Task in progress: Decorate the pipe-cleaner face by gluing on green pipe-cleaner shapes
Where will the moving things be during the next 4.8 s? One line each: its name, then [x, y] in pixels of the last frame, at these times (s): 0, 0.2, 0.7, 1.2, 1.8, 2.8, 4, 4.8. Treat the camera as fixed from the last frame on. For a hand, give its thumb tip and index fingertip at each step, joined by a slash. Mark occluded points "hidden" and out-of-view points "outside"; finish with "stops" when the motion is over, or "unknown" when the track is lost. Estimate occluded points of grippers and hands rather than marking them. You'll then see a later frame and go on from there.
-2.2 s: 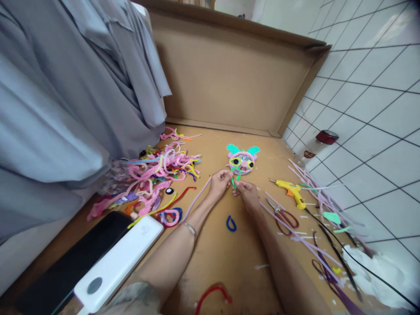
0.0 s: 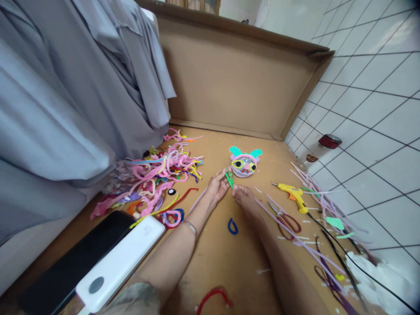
green pipe cleaner: [230, 179] [232, 177] [230, 177] [229, 182] [231, 182] [238, 177] [240, 182] [238, 185]
left hand: [226, 169]/[226, 171] [229, 169]/[232, 169] [227, 169]/[229, 171] [231, 172]/[229, 173] [233, 172]/[232, 175] [236, 177]/[237, 175] [238, 181]/[236, 186] [241, 180]/[237, 187]
right hand: [234, 185]/[234, 196] [235, 184]/[235, 195] [233, 186]/[232, 196] [235, 185]/[232, 188] [235, 184]/[237, 189] [245, 182]/[246, 185] [246, 182]/[246, 186] [243, 183]/[241, 184]

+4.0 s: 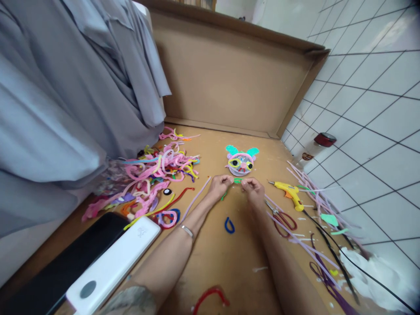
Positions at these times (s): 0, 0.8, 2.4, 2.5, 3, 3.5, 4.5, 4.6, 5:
green pipe cleaner: [236, 181] [234, 184] [231, 178] [227, 177] [204, 150] [128, 148] [131, 151] stops
light blue pipe cleaner: [136, 162] [136, 162] [136, 162] [136, 162] [136, 162] [173, 170] [232, 184] [229, 183] [226, 187]
left hand: [235, 180]/[233, 185] [238, 179]/[234, 186] [228, 178]/[230, 176] [225, 176]/[226, 173] [199, 149]/[197, 144] [150, 149]/[144, 156] [237, 187]/[235, 186] [236, 185]/[234, 187] [223, 175]/[220, 182]
right hand: [242, 181]/[243, 185] [240, 182]/[237, 183] [242, 184]/[238, 180] [240, 185]/[236, 181] [240, 184]/[235, 183] [253, 185]/[256, 175] [234, 193]/[230, 186] [234, 193]/[229, 188] [235, 195]/[230, 198]

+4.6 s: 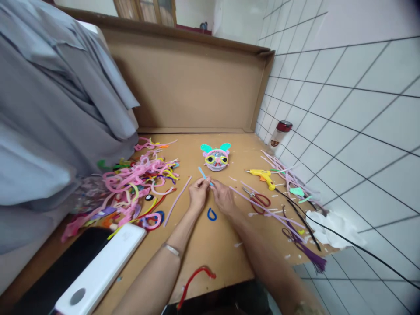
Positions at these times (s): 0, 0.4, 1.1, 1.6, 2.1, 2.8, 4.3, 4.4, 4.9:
light blue pipe cleaner: [205, 176] [202, 179] [207, 176] [210, 179] [210, 177] [213, 177] [233, 183] stops
left hand: [212, 177]/[212, 179] [199, 171]/[198, 177] [197, 169]/[204, 174] [203, 171]/[206, 175] [205, 172]/[206, 176] [207, 173]/[209, 179] [154, 176]/[152, 161] [145, 188]/[154, 172] [139, 191]/[155, 180]
right hand: [212, 185]/[208, 182] [213, 186]/[211, 191] [217, 183]/[216, 186] [220, 178]/[222, 180] [223, 176]/[227, 178] [228, 173]/[233, 176] [236, 170]/[236, 171] [237, 170]/[236, 171] [234, 172]/[234, 173]

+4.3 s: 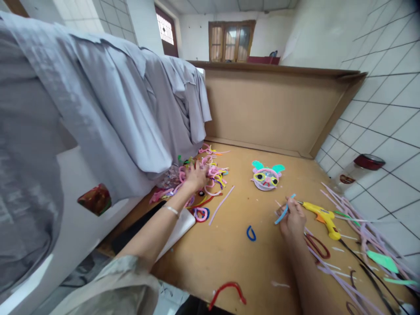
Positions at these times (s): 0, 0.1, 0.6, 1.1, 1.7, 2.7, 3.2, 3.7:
light blue pipe cleaner: [285, 211] [284, 211] [282, 212] [278, 209] [271, 210] [259, 198] [277, 188] [285, 178]
tangled bunch of mostly pink pipe cleaners: [201, 172] [201, 172] [203, 175] [202, 157] [197, 167] [197, 167] [197, 167] [200, 166]
left hand: [209, 178]/[209, 165] [200, 185]/[208, 175] [196, 186]/[208, 181] [191, 154]/[197, 142] [242, 178]/[246, 174] [258, 182]/[256, 188] [247, 180]/[247, 177] [197, 168]/[194, 159]
right hand: [288, 198]/[286, 198] [289, 197]/[286, 198] [284, 199]/[283, 199] [281, 199]/[282, 196] [273, 199]/[273, 197] [261, 201]/[261, 204] [277, 192]/[275, 192] [283, 181]/[282, 177]

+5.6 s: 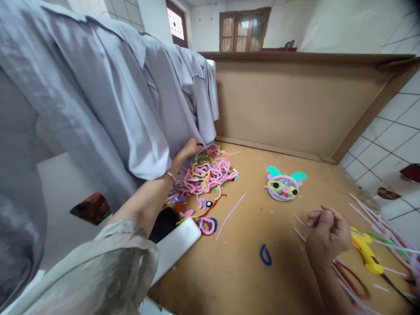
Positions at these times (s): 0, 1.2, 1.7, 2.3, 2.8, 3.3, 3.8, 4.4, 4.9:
green pipe cleaner: [203, 157] [200, 162] [199, 144] [202, 161] [205, 174] [217, 178] [210, 152] [194, 127] [277, 195]
light blue pipe cleaner: hidden hidden [317, 206] [318, 205] [314, 205] [309, 206] [313, 205] [313, 210] [293, 219]
tangled bunch of mostly pink pipe cleaners: [207, 174] [207, 174] [207, 174] [209, 173] [204, 166] [208, 169] stops
left hand: [202, 150]/[201, 151] [202, 161]/[202, 162] [206, 141]/[211, 144] [205, 179]/[208, 171] [200, 153]/[194, 150] [213, 180]/[213, 178] [210, 159]/[205, 161] [201, 131]/[200, 133] [273, 204]/[274, 203]

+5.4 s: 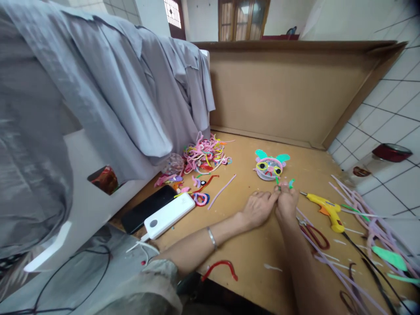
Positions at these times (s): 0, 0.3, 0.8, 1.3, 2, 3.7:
green pipe cleaner: [279, 182] [290, 202] [260, 207] [258, 211] [260, 206] [258, 203]
small pink pipe-cleaner shape: hidden [248, 191] [244, 194] [245, 196] [228, 160] hidden
left hand: [271, 203]/[278, 198] [245, 186]/[247, 183] [243, 182]/[243, 182] [240, 182]/[242, 182] [220, 155]/[220, 154] unknown
right hand: [285, 178]/[282, 187] [307, 176]/[301, 189] [255, 189]/[257, 188] [247, 194]/[245, 194] [259, 186]/[257, 189] [258, 194]/[259, 197]

